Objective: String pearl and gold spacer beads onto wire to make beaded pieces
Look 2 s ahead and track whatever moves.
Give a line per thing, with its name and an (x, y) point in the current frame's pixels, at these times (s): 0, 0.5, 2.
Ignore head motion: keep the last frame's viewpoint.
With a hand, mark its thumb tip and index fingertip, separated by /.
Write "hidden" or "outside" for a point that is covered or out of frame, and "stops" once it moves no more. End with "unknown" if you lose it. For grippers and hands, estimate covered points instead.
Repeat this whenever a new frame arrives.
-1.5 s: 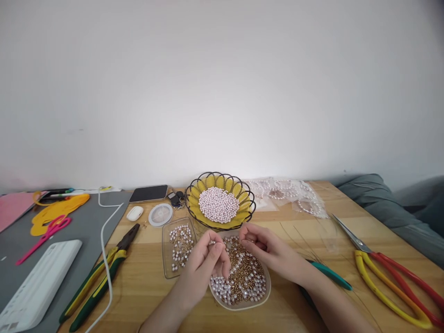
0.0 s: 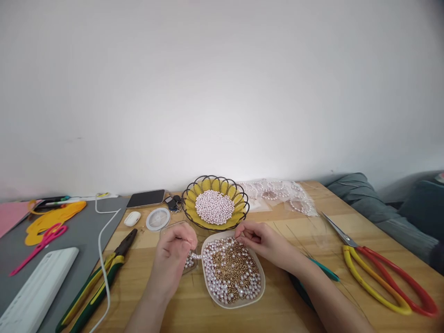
wire strung with pearl beads: (211, 253) (220, 260) (226, 276)
left hand: (188, 239)/(190, 245) (211, 237)/(209, 246) (231, 256)/(232, 277)
right hand: (235, 238)/(239, 243) (235, 243)/(237, 250) (300, 280)/(290, 252)

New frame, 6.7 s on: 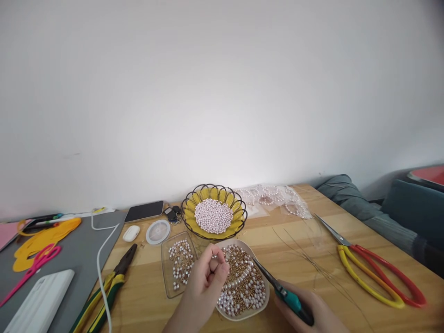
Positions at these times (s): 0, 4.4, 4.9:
left hand: (227, 261)/(222, 270) (223, 262)/(228, 264) (221, 259)/(226, 260)

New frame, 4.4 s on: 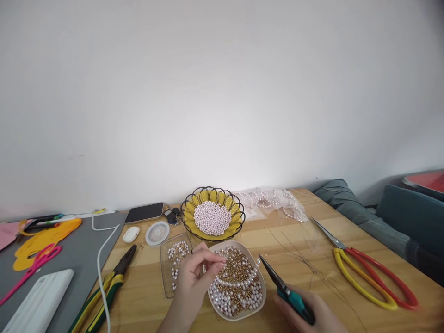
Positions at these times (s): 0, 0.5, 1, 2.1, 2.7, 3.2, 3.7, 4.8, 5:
teal-handled needle-nose pliers: hidden (281, 293) (314, 275) (269, 238) stops
wire strung with pearl beads: (238, 284) (232, 280) (231, 282) hidden (232, 273) stops
left hand: (222, 261)/(226, 263) (220, 258)/(224, 260) (216, 257)/(222, 258) (240, 296)/(230, 293) (227, 269)/(227, 273) (224, 265)/(224, 267) stops

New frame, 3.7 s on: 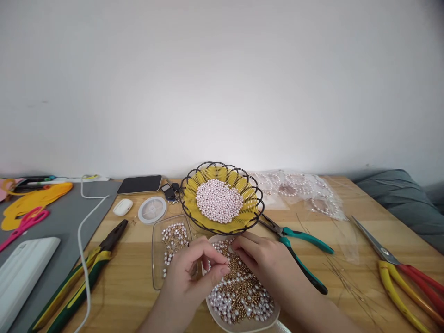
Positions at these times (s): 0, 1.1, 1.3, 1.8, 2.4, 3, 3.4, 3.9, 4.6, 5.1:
wire strung with pearl beads: (234, 280) (234, 280) (234, 280) (244, 279) (245, 281) (245, 280) (245, 281) (244, 282) (238, 286) (238, 290)
left hand: (225, 266)/(225, 269) (225, 266)/(225, 269) (226, 266)/(226, 270) (233, 273)/(236, 280) (232, 272)/(236, 279) (232, 273)/(236, 280) (235, 273)/(237, 276) (236, 274)/(237, 281) (228, 259)/(227, 262) (223, 257)/(222, 260)
right hand: (238, 246)/(236, 253) (240, 243)/(240, 254) (242, 246)/(239, 255) (251, 248)/(255, 257) (246, 255)/(252, 264) (247, 258)/(252, 271) (245, 261)/(250, 275) (250, 259)/(253, 272) (239, 257)/(236, 264) (238, 259)/(235, 268)

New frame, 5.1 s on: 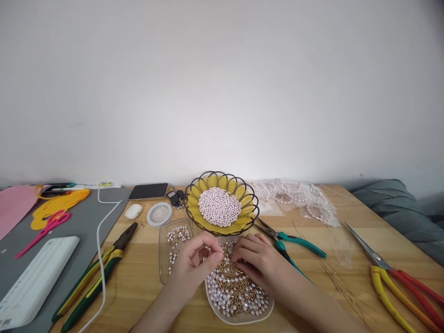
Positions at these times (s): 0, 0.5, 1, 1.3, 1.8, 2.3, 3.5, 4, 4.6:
left hand: (221, 252)/(220, 255) (221, 251)/(219, 252) (222, 253)/(221, 255) (222, 252)/(221, 255) (224, 254)/(221, 255) (223, 253)/(222, 256) (225, 261)/(229, 267) stops
right hand: (236, 259)/(233, 266) (242, 253)/(237, 263) (244, 259)/(238, 266) (240, 256)/(237, 264) (233, 263)/(233, 271) (237, 259)/(236, 268) (246, 243)/(246, 245) (241, 249)/(246, 250) (241, 249)/(245, 251)

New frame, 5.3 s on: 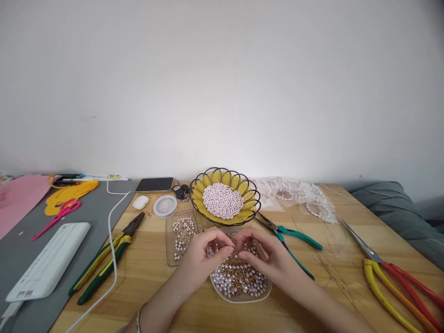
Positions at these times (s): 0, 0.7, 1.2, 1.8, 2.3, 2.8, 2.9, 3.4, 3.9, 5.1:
wire strung with pearl beads: (239, 265) (244, 259) (242, 258) (240, 255) stops
left hand: (231, 247)/(233, 251) (240, 254)/(240, 259) (238, 252)/(239, 265) (237, 257)/(235, 267) (237, 256)/(236, 271) (237, 259)/(239, 272) (238, 257)/(237, 273) (237, 260)/(236, 274) (242, 256)/(238, 280) (235, 258)/(234, 272)
right hand: (238, 251)/(235, 246) (248, 244)/(249, 250) (246, 248)/(241, 252) (246, 249)/(244, 260) (247, 251)/(249, 265) (248, 248)/(251, 265) (248, 249)/(249, 263) (248, 252)/(251, 267) (247, 253)/(245, 264) (245, 248)/(241, 258)

